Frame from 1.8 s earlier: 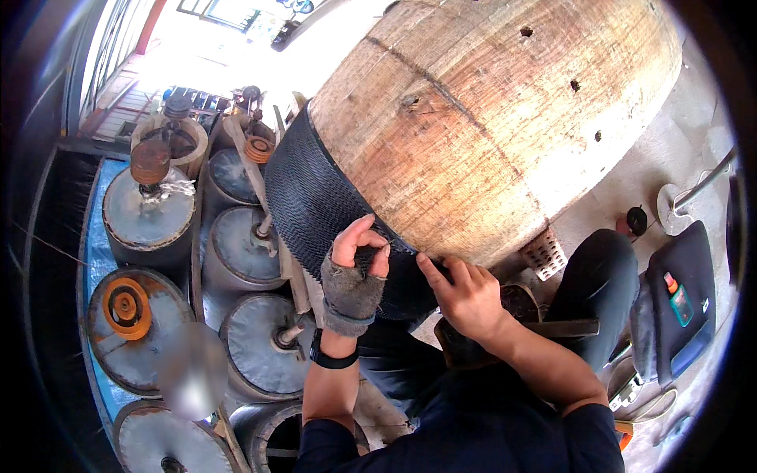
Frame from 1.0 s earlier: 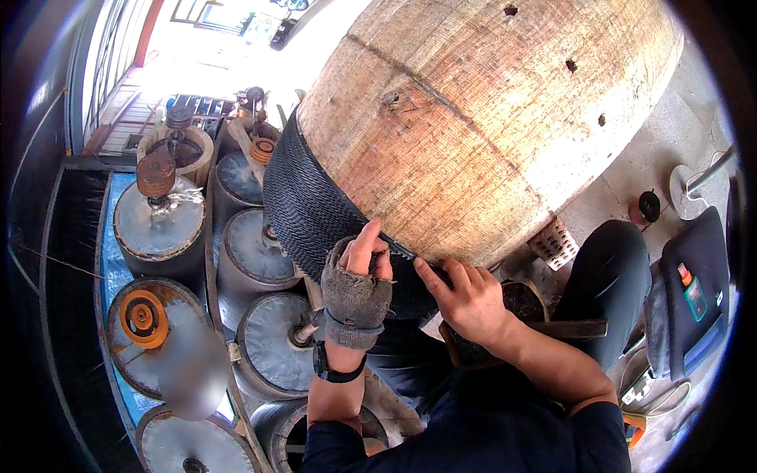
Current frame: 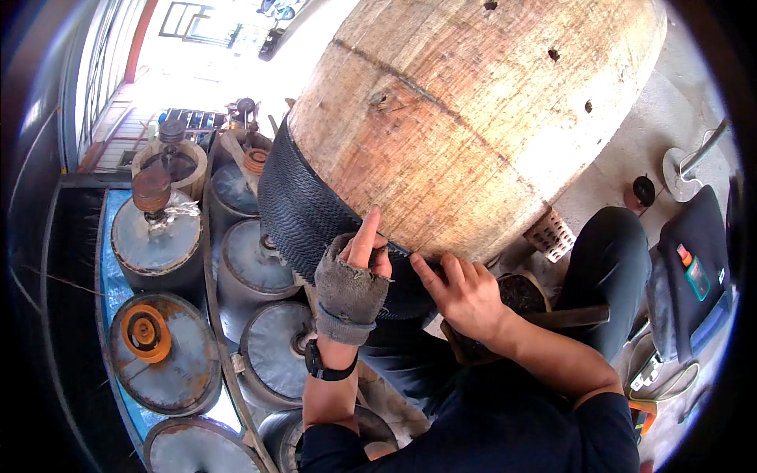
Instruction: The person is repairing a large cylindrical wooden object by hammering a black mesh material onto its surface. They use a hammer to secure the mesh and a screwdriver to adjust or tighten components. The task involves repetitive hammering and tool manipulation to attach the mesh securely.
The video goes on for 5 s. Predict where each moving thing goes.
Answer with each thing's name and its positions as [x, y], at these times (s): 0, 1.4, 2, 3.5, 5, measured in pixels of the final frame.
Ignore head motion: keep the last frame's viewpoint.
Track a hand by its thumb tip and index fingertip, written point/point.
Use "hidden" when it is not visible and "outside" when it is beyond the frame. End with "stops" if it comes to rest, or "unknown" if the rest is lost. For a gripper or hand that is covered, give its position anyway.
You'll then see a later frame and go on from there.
hammer with steel head: [563, 317] [563, 317] [578, 320] [500, 229] [505, 236]
left hand: [378, 253]/[374, 208] [383, 246]/[368, 194] [396, 236]/[380, 191] [400, 221]/[375, 174] [403, 211]/[382, 164]
right hand: [439, 288]/[418, 254] [449, 296]/[428, 256] [536, 336]/[517, 315] [499, 270]/[494, 246] [495, 273]/[494, 255]

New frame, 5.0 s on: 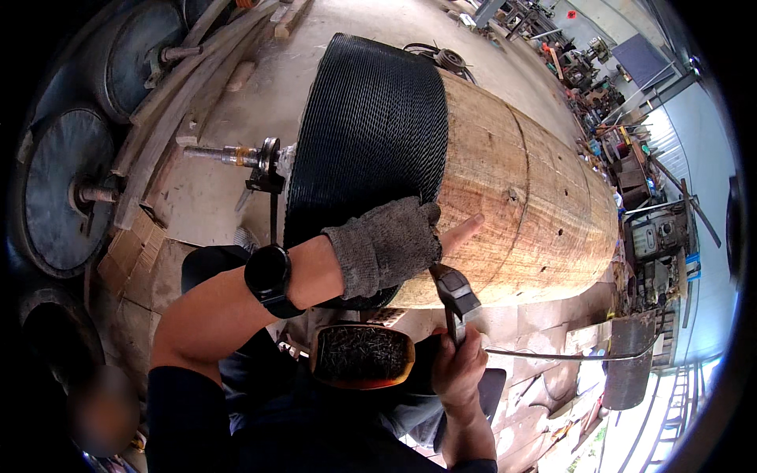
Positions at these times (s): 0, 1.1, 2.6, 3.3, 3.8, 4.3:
hammer with steel head: [455, 315] [459, 314] [477, 321] [449, 292] [449, 298] [478, 313]
left hand: [426, 242]/[473, 216] [430, 260]/[474, 221] [403, 279]/[402, 245] stops
right hand: [447, 334]/[456, 324] [446, 335]/[458, 324] [457, 334]/[456, 327] [442, 314]/[442, 316] [439, 317]/[441, 318] [460, 329]/[444, 332]

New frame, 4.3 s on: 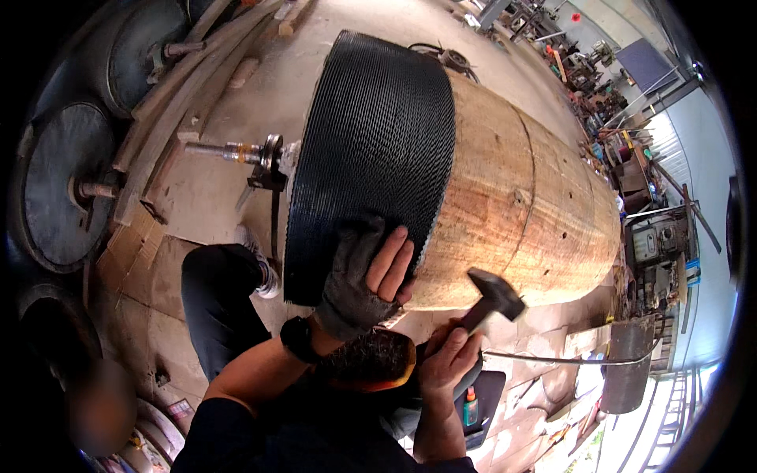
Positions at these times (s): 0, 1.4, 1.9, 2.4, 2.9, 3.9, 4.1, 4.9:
hammer with steel head: [480, 312] [497, 348] [445, 288] [485, 324] [450, 292] [444, 287] [435, 298] [421, 324]
left hand: [405, 275]/[407, 240] [406, 278]/[405, 241] [411, 278]/[406, 238] [409, 275]/[404, 237] [409, 276]/[403, 236] [414, 276]/[400, 233] [400, 307]/[400, 272] [344, 360]/[337, 352]
right hand: [463, 328]/[446, 331] [472, 346]/[457, 337] [432, 309]/[430, 316] [466, 334]/[451, 329] [432, 311]/[440, 308] [432, 307]/[427, 315] [425, 321]/[420, 322] [411, 342]/[410, 350]

